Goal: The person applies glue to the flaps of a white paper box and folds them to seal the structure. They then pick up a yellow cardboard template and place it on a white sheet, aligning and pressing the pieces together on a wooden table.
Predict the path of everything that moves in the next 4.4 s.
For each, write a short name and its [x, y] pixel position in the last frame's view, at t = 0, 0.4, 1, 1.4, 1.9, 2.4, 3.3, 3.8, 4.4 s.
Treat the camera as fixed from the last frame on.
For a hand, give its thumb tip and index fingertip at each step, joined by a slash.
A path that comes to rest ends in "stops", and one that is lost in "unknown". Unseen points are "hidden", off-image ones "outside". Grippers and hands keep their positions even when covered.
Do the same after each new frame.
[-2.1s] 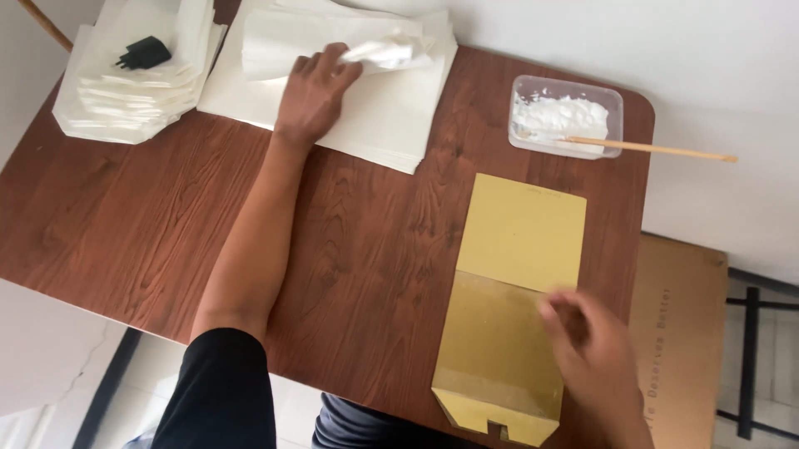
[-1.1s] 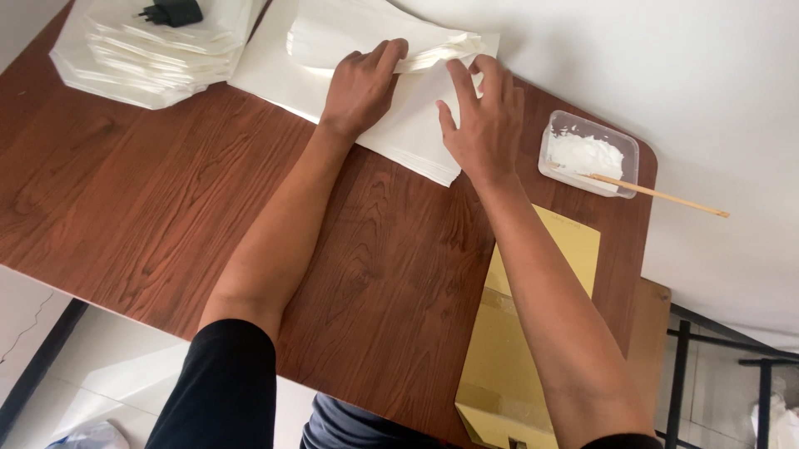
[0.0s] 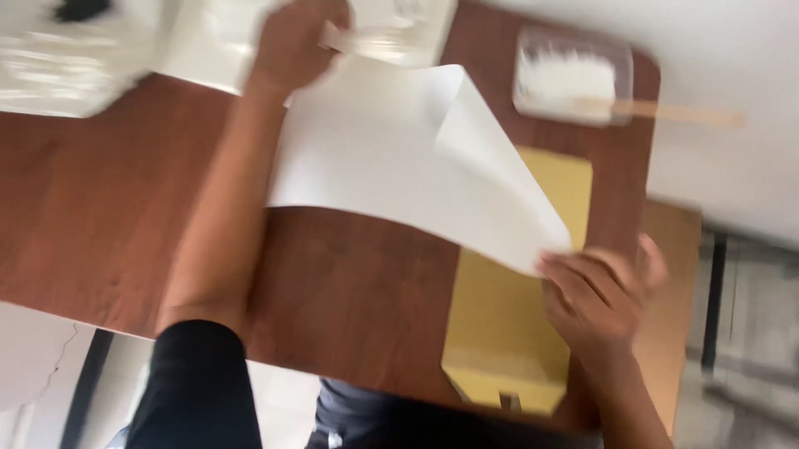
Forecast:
yellow cardboard template: [514, 287] [514, 287] [514, 287] [476, 266] [184, 336] [61, 432] [313, 349] [408, 280] [471, 258]
white paper sheet: [406, 162] [490, 314] [565, 365] [603, 374] [589, 400] [635, 374] [502, 333] [519, 317] [398, 292]
stack of folded white paper bags: [343, 22] [338, 71] stops
left hand: [329, 44]/[344, 28] [416, 109]/[405, 69] [468, 414]/[467, 392] [455, 408]/[467, 388] outside outside outside outside/[368, 440] [488, 432]/[483, 382]
right hand: [563, 255]/[543, 269] outside outside outside outside [755, 443]/outside [590, 434]/[599, 432] [574, 441]/[580, 410] [570, 386]/[566, 324]

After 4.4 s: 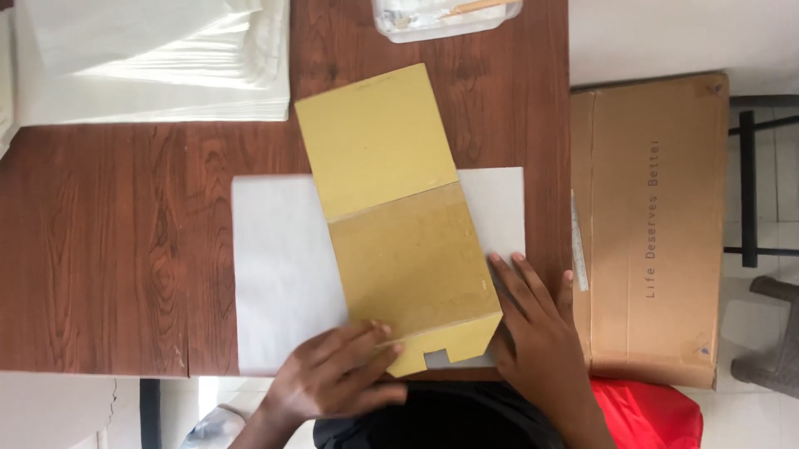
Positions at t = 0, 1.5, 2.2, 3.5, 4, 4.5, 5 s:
yellow cardboard template: [397, 218] [421, 197] [429, 195] [426, 198] [432, 198] [435, 195] [438, 191]
white paper sheet: [318, 274] [334, 285] [345, 286] [356, 286] [352, 282] [355, 288] [354, 298]
left hand: [411, 396]/[394, 350] [326, 241]/[313, 174] [327, 253]/[332, 191] unknown
right hand: [513, 328]/[491, 266] [435, 329]/[447, 264] [447, 320]/[460, 266] [439, 336]/[461, 267] [442, 337]/[465, 269] [448, 341]/[468, 271] [465, 318]/[471, 274]

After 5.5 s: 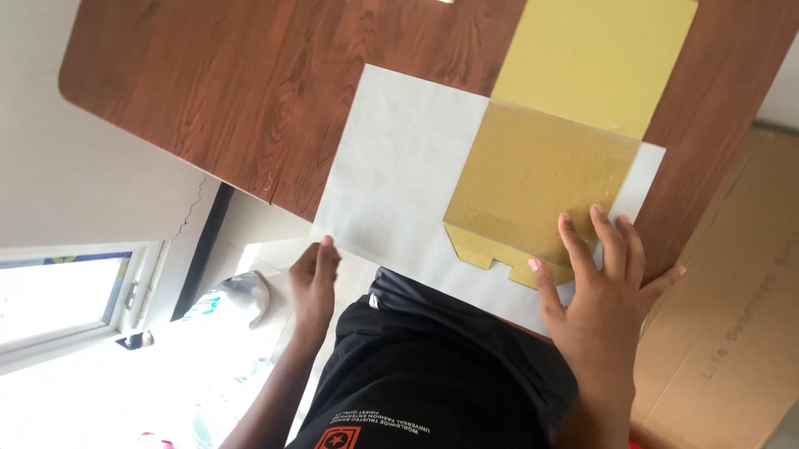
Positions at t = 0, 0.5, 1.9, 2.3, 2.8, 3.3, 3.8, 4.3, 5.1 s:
yellow cardboard template: [562, 131] [561, 135] [594, 83] [592, 84] [605, 111] [586, 115] [548, 110] [562, 127] [566, 137]
white paper sheet: [437, 193] [433, 182] [534, 212] [521, 221] [507, 240] [500, 256] [513, 273] [504, 275] [489, 279]
left hand: [326, 239]/[333, 273] [381, 269]/[367, 269] [556, 352]/[523, 318] [477, 159]/[460, 129] [490, 184]/[478, 131] [487, 176]/[470, 155] [483, 225]/[449, 181] [488, 228]/[460, 195] [439, 195]/[441, 211]
right hand: [537, 263]/[559, 225] [534, 265]/[560, 222] [584, 258]/[592, 229] [582, 257]/[588, 238] [594, 258]/[591, 252] [620, 195]/[635, 178] [614, 147]/[627, 142] [657, 154]/[623, 145] [647, 181]/[624, 161]

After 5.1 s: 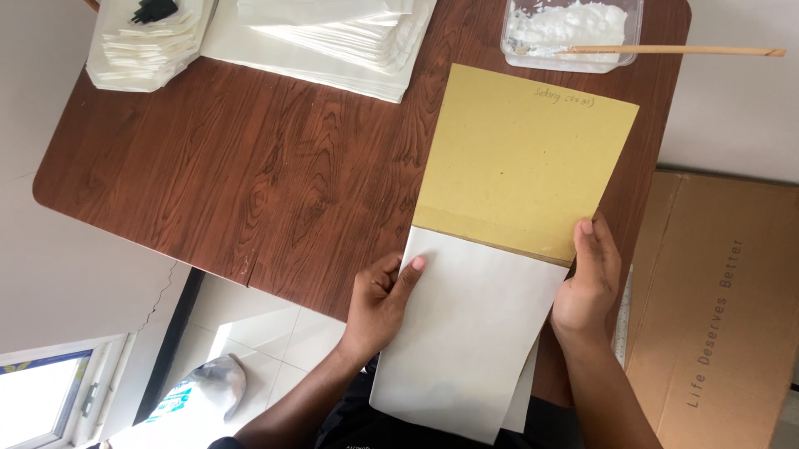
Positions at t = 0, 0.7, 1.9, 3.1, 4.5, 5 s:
yellow cardboard template: [509, 200] [480, 178] [466, 166] [496, 168] [461, 169] [474, 179]
white paper sheet: [464, 334] [459, 325] [465, 321] [456, 304] stops
left hand: [409, 260]/[413, 275] [389, 250]/[398, 268] [431, 246]/[418, 239] [463, 239]/[475, 194] [449, 251]/[479, 204] [444, 210]/[448, 193]
right hand: [581, 231]/[561, 215] [525, 257]/[540, 265] [547, 252]/[529, 260] [523, 255]/[550, 269] [538, 327]/[542, 333] [530, 321]/[546, 345]

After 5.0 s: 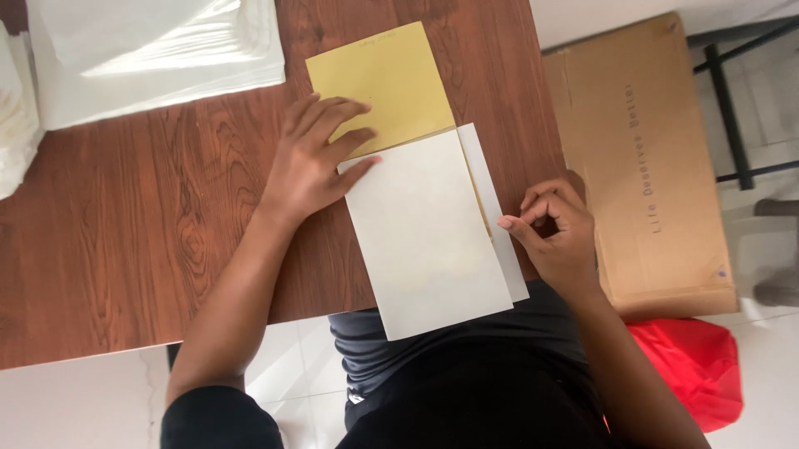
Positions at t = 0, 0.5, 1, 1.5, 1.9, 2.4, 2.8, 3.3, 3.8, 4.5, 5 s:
yellow cardboard template: [387, 106] [429, 117] [429, 117] [385, 182] [391, 191] [386, 186] [387, 160] [386, 144] [388, 137] [390, 129] [402, 122]
white paper sheet: [427, 234] [443, 229] [419, 226] [343, 280] [353, 276] [344, 272] [340, 251] [347, 249] [350, 249] [350, 236] [356, 232]
left hand: [376, 157]/[372, 138] [498, 331]/[504, 296] [408, 317]/[399, 323] [302, 351]/[293, 340] [300, 348]/[319, 354] [294, 346]/[309, 355] [278, 327]/[274, 323] [288, 329]/[286, 336] [293, 335]/[292, 346] [314, 260]/[303, 239] [355, 218]/[337, 171]
right hand: [499, 214]/[522, 227] [522, 211]/[518, 213] [508, 224]/[526, 229] [493, 230]/[500, 232] [504, 220]/[514, 238] [455, 285]/[440, 234] [446, 273]/[436, 226] [447, 271]/[439, 212] [448, 271]/[443, 213] [452, 264]/[443, 204] [444, 263]/[444, 209]

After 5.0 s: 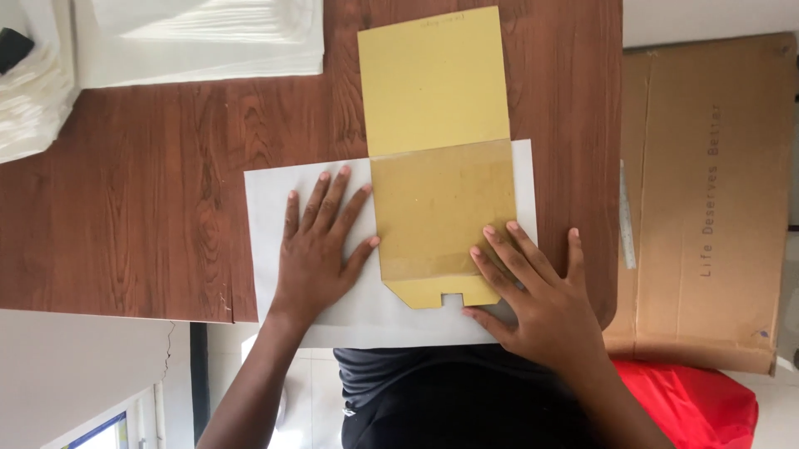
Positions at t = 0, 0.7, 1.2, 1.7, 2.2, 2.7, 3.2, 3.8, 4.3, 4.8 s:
yellow cardboard template: [442, 162] [435, 150] [442, 147] [443, 148] [443, 149] [443, 149] [442, 149] [437, 150] [437, 151] [431, 150]
white paper sheet: [375, 256] [370, 254] [372, 249] [371, 235] [370, 233] [368, 234] [368, 237] [365, 234] stops
left hand: [377, 237]/[366, 186] [380, 230]/[355, 173] [382, 232]/[356, 170] [383, 233]/[354, 168] [386, 236]/[354, 168] [393, 244]/[357, 168] [389, 249]/[374, 179] [383, 245]/[353, 170] [385, 252]/[353, 171] [384, 250]/[361, 176]
right hand: [462, 305]/[473, 249] [486, 286]/[486, 253] [485, 286]/[487, 257] [482, 287]/[485, 261] [480, 289]/[486, 262] [481, 288]/[485, 261] [487, 286]/[479, 258] [483, 290]/[518, 241] [484, 291]/[518, 239] [491, 287]/[491, 245]

